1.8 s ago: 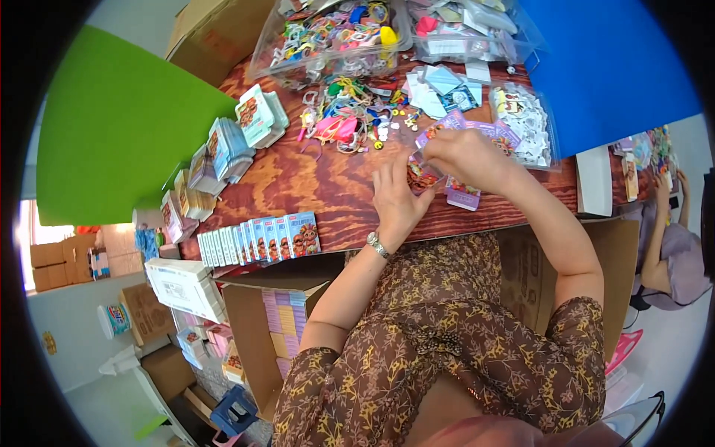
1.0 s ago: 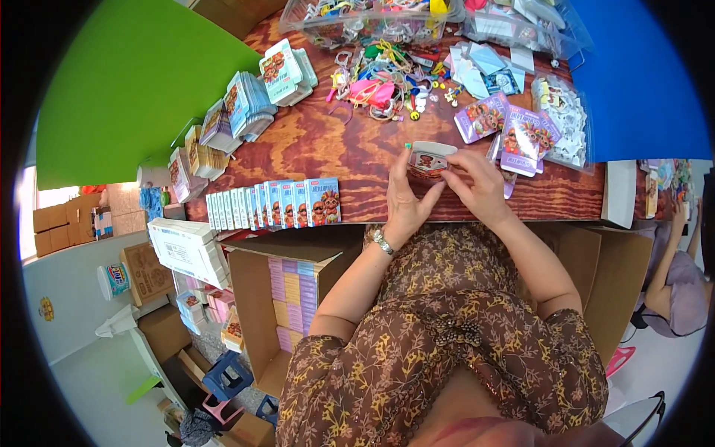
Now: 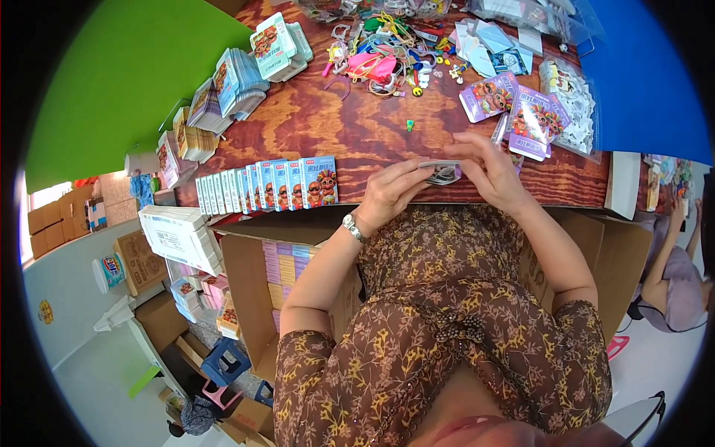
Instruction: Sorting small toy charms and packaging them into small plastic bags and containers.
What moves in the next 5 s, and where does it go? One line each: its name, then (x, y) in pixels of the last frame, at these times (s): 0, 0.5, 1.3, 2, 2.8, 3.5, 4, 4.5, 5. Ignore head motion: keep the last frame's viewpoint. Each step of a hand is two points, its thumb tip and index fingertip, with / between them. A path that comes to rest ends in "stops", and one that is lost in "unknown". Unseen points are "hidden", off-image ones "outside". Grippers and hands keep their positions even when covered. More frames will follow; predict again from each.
purple cartoon toy box: (440, 172) (435, 170) (435, 182) (444, 179) (350, 179) (342, 182) stops
purple cartoon toy box: (532, 123) (532, 123) (532, 123) (532, 123) (525, 125) (424, 142) (433, 128) (431, 125) (433, 135)
light blue card packet: (494, 37) (494, 37) (494, 37) (494, 37) (494, 37) (494, 37) (491, 41) (474, 120) (456, 138)
left hand: (423, 184)/(429, 169) (427, 183)/(415, 170) (422, 192)/(431, 178) (435, 187)/(431, 176) (339, 165)/(332, 149) (437, 161)/(405, 118) (444, 148)/(410, 110) (443, 144)/(413, 99) (427, 155)/(415, 113)
right hand: (459, 167)/(447, 158) (451, 175)/(443, 163) (457, 191)/(450, 180) (458, 190)/(450, 163) (534, 153)/(516, 119) (470, 86)/(458, 70) (500, 40)/(505, 27) (508, 119)/(505, 107) (471, 140)/(469, 126)

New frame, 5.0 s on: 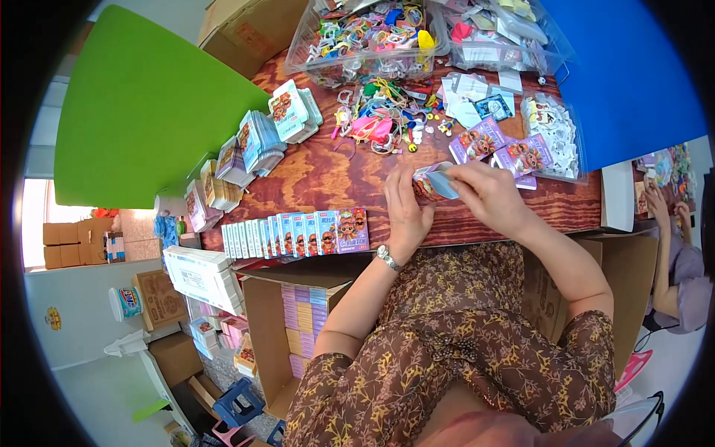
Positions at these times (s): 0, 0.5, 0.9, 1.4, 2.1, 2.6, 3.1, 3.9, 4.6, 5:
purple cartoon toy box: (430, 184) (415, 192) (419, 198) (420, 189) (428, 182) (429, 187) (433, 191) (437, 192) (449, 185) (456, 182)
light blue card packet: (441, 184) (418, 189) hidden hidden hidden hidden hidden hidden hidden hidden
small yellowish toy charm: hidden hidden hidden (424, 101) (430, 169) hidden hidden hidden hidden hidden
left hand: (425, 203)/(409, 167) (423, 210)/(393, 180) (423, 218)/(394, 185) (430, 208)/(399, 177) (442, 196)/(410, 171) (443, 202)/(412, 174) (440, 208)/(414, 176) (442, 209)/(417, 176) (453, 202)/(430, 168) (460, 201)/(439, 164)
right hand: (454, 184)/(451, 173) (432, 141)/(430, 135) (423, 116)/(420, 109) (430, 94)/(429, 89) (440, 163)/(435, 155) (485, 151)/(478, 134) (542, 121)/(549, 117) (541, 146)/(545, 139) (559, 131)/(559, 129) (563, 125)/(562, 122)

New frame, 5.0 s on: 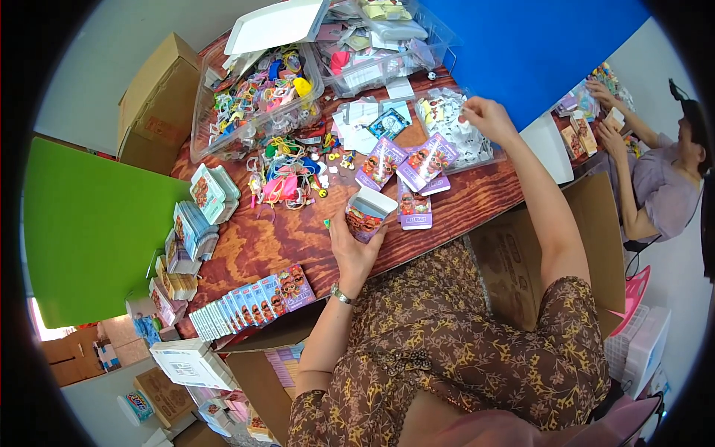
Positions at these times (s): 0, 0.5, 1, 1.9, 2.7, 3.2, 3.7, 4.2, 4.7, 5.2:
purple cartoon toy box: (368, 215) (369, 219) (370, 215) (346, 222) (363, 250) (359, 257) (355, 257) (357, 257) (361, 259) (355, 255)
small cartoon sticker: (463, 118) (458, 144) (462, 128) hidden hidden hidden hidden hidden hidden hidden
left hand: (382, 228)/(348, 203) (382, 231)/(348, 206) (384, 229)/(350, 204) (374, 225)/(317, 208) (359, 263)/(356, 253) (363, 264)/(357, 256) (362, 264)/(353, 254) (364, 265)/(359, 256) (369, 265)/(363, 258) (361, 261)/(356, 253)
right hand: (463, 112)/(462, 110) (459, 139)/(461, 133) (463, 125)/(468, 126) (372, 225)/(367, 206) (386, 244)/(377, 237) (386, 250)/(371, 248) (382, 252)/(363, 249) (387, 263)/(368, 255) (393, 264)/(375, 260) (387, 250)/(367, 241)

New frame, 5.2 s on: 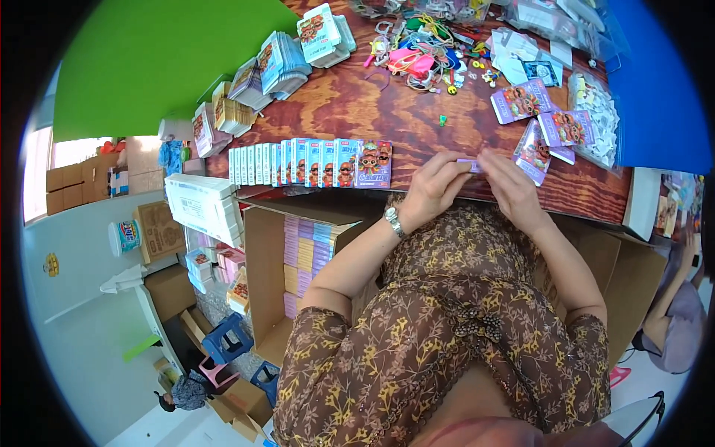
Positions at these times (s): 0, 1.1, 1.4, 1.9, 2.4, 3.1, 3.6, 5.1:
purple cartoon toy box: (468, 165) (367, 161) stops
purple cartoon toy box: (521, 101) (521, 101) (522, 93) (459, 108) (460, 111) (462, 117) (459, 127) (444, 132)
dark blue printed card packet: (540, 73) (540, 73) (540, 73) (540, 73) (536, 82) (480, 116) (464, 130) (451, 141)
left hand: (462, 175)/(464, 164) (375, 164)/(372, 143) (416, 160)/(414, 132) (475, 150)/(439, 100) (466, 144)/(437, 108) (458, 140)/(434, 100) (452, 153)/(440, 110) (457, 167)/(429, 124)
right hand: (490, 181)/(481, 159) (501, 107)/(496, 80) (524, 100)/(524, 72) (488, 110)/(475, 86) (550, 73)/(546, 64) (511, 117)/(499, 105) (480, 139)/(471, 125) (442, 61)/(444, 53)

